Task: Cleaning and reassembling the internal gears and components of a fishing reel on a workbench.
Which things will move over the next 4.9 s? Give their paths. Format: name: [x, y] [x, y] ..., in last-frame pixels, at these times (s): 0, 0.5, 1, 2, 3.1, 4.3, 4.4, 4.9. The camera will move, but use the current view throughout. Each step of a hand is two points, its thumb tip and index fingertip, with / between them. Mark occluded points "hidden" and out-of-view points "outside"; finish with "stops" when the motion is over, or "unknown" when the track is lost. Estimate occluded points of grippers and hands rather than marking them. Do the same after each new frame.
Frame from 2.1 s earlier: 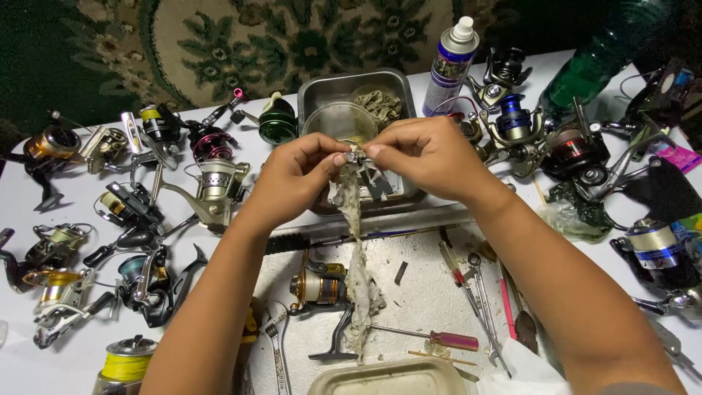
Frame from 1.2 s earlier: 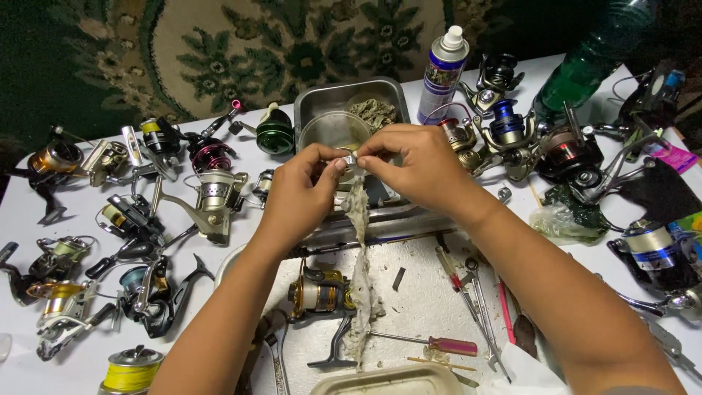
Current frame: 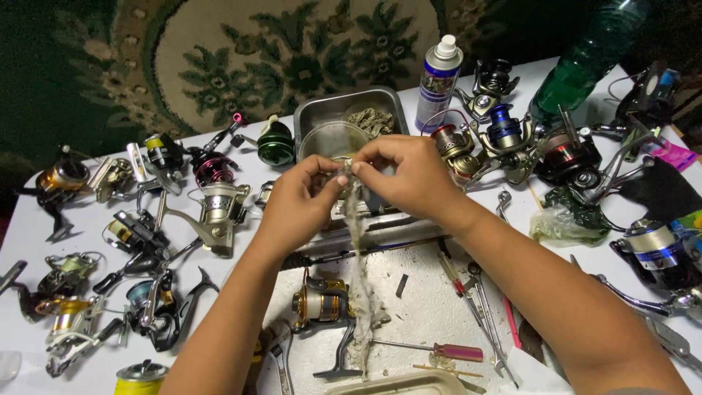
grey metal reel crank handle with black knob: [339, 172] [350, 162] [337, 161] [331, 161] [332, 170] [326, 173] stops
dirty white rag strip: [358, 266] [361, 262] [366, 255] [360, 259] [375, 263] [368, 264] stops
left hand: [339, 180]/[342, 171] [339, 172]/[342, 158] [331, 165]/[341, 154] [324, 164]/[336, 151] [331, 172]/[342, 160] stops
right hand: [356, 167]/[354, 168] [369, 145]/[363, 146] [358, 149]/[355, 130] [357, 152]/[348, 127] [361, 169]/[346, 152] [358, 160]/[344, 151] [355, 166]/[343, 152] [359, 170]/[342, 156]

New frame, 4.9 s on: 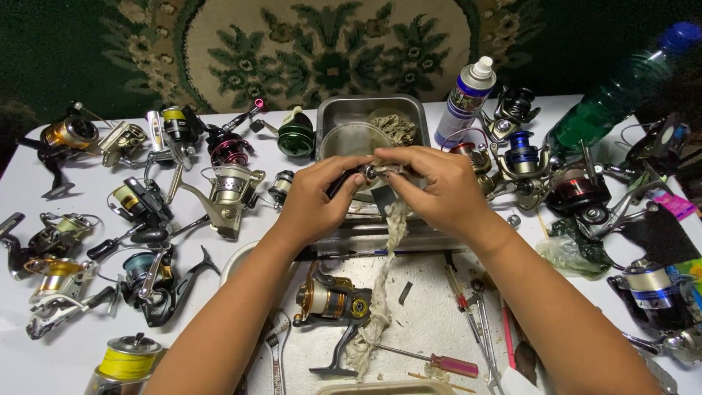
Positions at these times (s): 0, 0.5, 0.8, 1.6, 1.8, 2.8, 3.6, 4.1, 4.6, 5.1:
grey metal reel crank handle with black knob: [358, 173] [369, 184] [367, 189] [361, 234] [357, 242] [364, 160] [364, 191] [353, 256] [346, 272] [360, 260]
dirty white rag strip: [386, 269] [386, 277] [383, 279] [381, 303] [385, 312] [388, 282] [393, 357] stops
left hand: [362, 175]/[372, 160] [361, 188]/[374, 178] [357, 197]/[370, 194] [361, 226]/[352, 253] [363, 235]/[343, 261] [357, 162]/[367, 153] [379, 186]/[372, 161] [350, 237]/[340, 211] [342, 276]/[343, 225] [364, 256]/[373, 232]
right hand: [389, 173]/[376, 157] [391, 180]/[377, 174] [390, 186]/[374, 182] [386, 221]/[359, 218] [383, 224]/[357, 224] [402, 174]/[396, 175] [443, 303]/[430, 283] [381, 312]/[374, 283] [416, 296]/[400, 279] [439, 318]/[441, 312]

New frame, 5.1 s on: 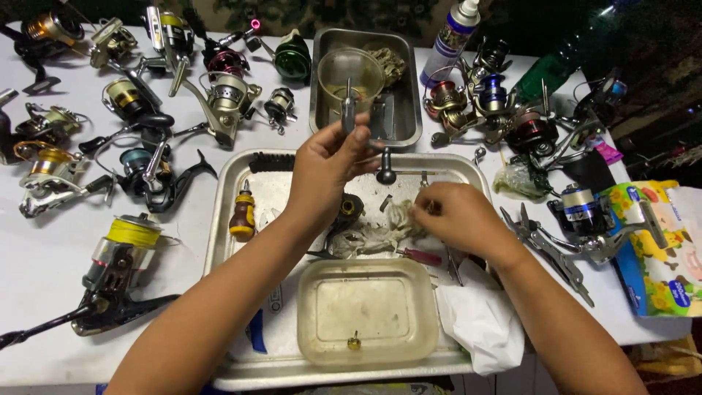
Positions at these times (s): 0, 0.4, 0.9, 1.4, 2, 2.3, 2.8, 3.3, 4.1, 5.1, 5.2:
grey metal reel crank handle with black knob: [360, 140] [374, 159] [387, 164] [393, 171] [433, 158] [438, 159] [426, 165] [404, 175] [388, 175] stops
dirty white rag strip: [382, 232] [382, 232] [382, 232] [382, 232] [382, 232] [366, 212] [369, 199] [374, 207] [361, 208] [370, 195] [371, 196]
left hand: [366, 129]/[371, 122] [392, 170]/[386, 155] [391, 169]/[390, 153] [396, 168]/[404, 155] [404, 203]/[404, 156] [380, 172]/[388, 158] [362, 170]/[382, 133] [391, 180]/[396, 155] [383, 151]/[390, 155] [393, 149]/[406, 172] [385, 157]/[405, 167]
right hand: [416, 212]/[416, 211] [387, 185]/[391, 176] [393, 181]/[384, 182] [393, 191]/[382, 181] [429, 157]/[418, 155] [445, 152]/[432, 151] [419, 162]/[411, 149] [398, 182]/[388, 185] [397, 185]/[384, 185] [403, 188]/[385, 194] [402, 188]/[386, 194]

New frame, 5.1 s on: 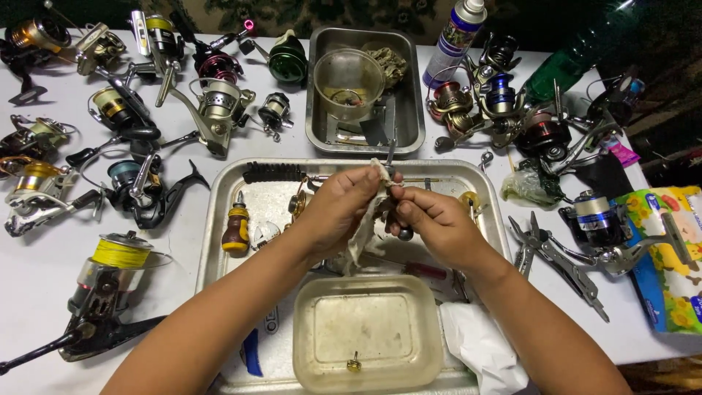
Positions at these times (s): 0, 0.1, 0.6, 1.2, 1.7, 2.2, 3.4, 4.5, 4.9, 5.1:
grey metal reel crank handle with black knob: [391, 191] [391, 191] [391, 188] [379, 176] [375, 186] [374, 179] [408, 193] [413, 183] [407, 181] [406, 181]
dirty white rag strip: [366, 217] [368, 217] [369, 222] [362, 215] [353, 241] [363, 233] [389, 204] [382, 229] [379, 228] [377, 235]
left hand: [391, 168]/[406, 191] [382, 176]/[404, 185] [383, 175]/[407, 172] [371, 166]/[377, 133] [395, 176]/[382, 196] [392, 180]/[373, 212] [390, 202]/[413, 184] [388, 214]/[408, 193] [395, 201]/[399, 208] [379, 210]/[398, 197]
right hand: [404, 204]/[385, 209] [403, 204]/[385, 209] [406, 197]/[392, 213] [396, 199]/[379, 190] [380, 221]/[374, 218] [373, 227]/[377, 233] [402, 196]/[405, 180] [434, 188]/[434, 174] [422, 188]/[422, 174] [425, 181]/[420, 165]

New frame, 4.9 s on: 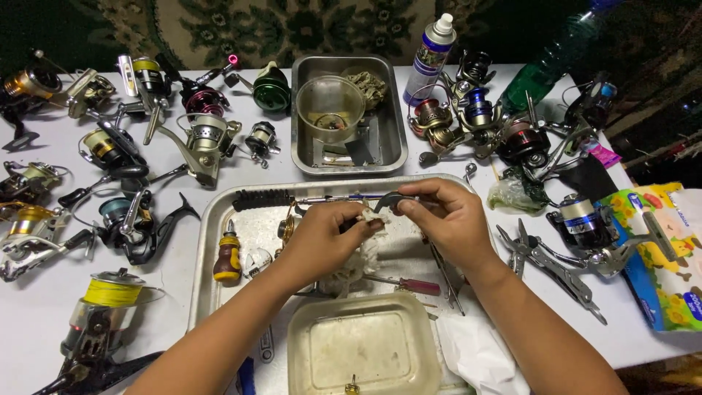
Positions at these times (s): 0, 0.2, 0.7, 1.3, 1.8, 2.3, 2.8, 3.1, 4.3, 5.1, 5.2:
grey metal reel crank handle with black knob: [388, 200] [387, 200] [389, 210] [392, 215] [396, 207] [394, 211] [393, 210] [393, 208] [462, 183] [425, 193] [412, 200]
dirty white rag strip: [363, 248] [364, 255] [359, 255] [356, 266] [362, 263] [367, 263] [362, 265] [365, 265] [371, 254] [375, 231] [374, 215]
left hand: [377, 221]/[382, 227] [364, 230]/[382, 216] [367, 229]/[385, 223] [366, 221]/[386, 209] [379, 227]/[378, 212] [373, 230]/[385, 217] [372, 224]/[396, 228] [370, 216]/[378, 225] [371, 244]/[382, 215] [366, 220]/[366, 218] [370, 218]/[374, 211]
right hand: [403, 205]/[403, 191] [405, 198]/[399, 183] [412, 203]/[398, 185] [426, 206]/[417, 194] [409, 201]/[399, 178] [406, 200]/[399, 178] [411, 198]/[400, 177] [410, 199]/[403, 176] [486, 171]/[483, 154] [440, 185]/[439, 169] [421, 200]/[418, 182]

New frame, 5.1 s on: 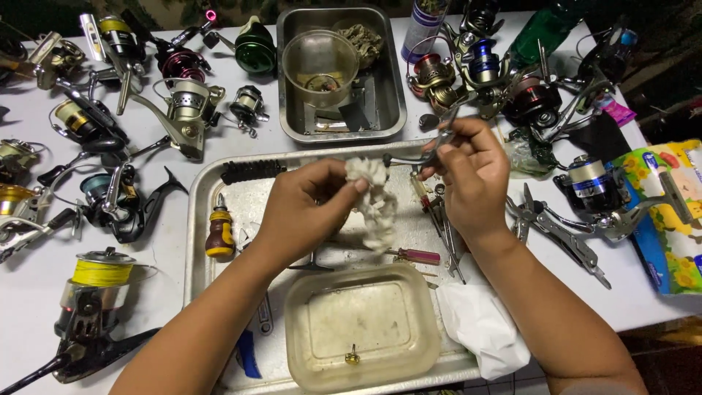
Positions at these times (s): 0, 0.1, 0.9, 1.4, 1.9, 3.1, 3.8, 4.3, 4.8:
grey metal reel crank handle with black knob: [426, 158] [411, 167] [390, 175] [390, 177] [388, 178] [388, 173] [415, 180] [414, 204] [454, 155]
dirty white rag strip: [372, 201] [370, 184] [364, 195] [364, 192] [364, 190] [370, 206] [299, 130] [311, 134] [398, 260]
left hand: [362, 189]/[362, 187] [366, 187]/[370, 180] [374, 199]/[379, 189] [369, 196]/[374, 193] [366, 195]/[372, 194] [362, 207]/[385, 190] [283, 132]/[309, 124] [299, 165]/[303, 121] [386, 248]/[396, 244]
right hand: [442, 149]/[441, 131] [421, 165]/[418, 146] [394, 186]/[391, 162] [394, 184]/[390, 166] [390, 182]/[386, 168] [389, 177]/[375, 173] [411, 205]/[413, 182] [416, 221]/[413, 200] [449, 178]/[459, 150]

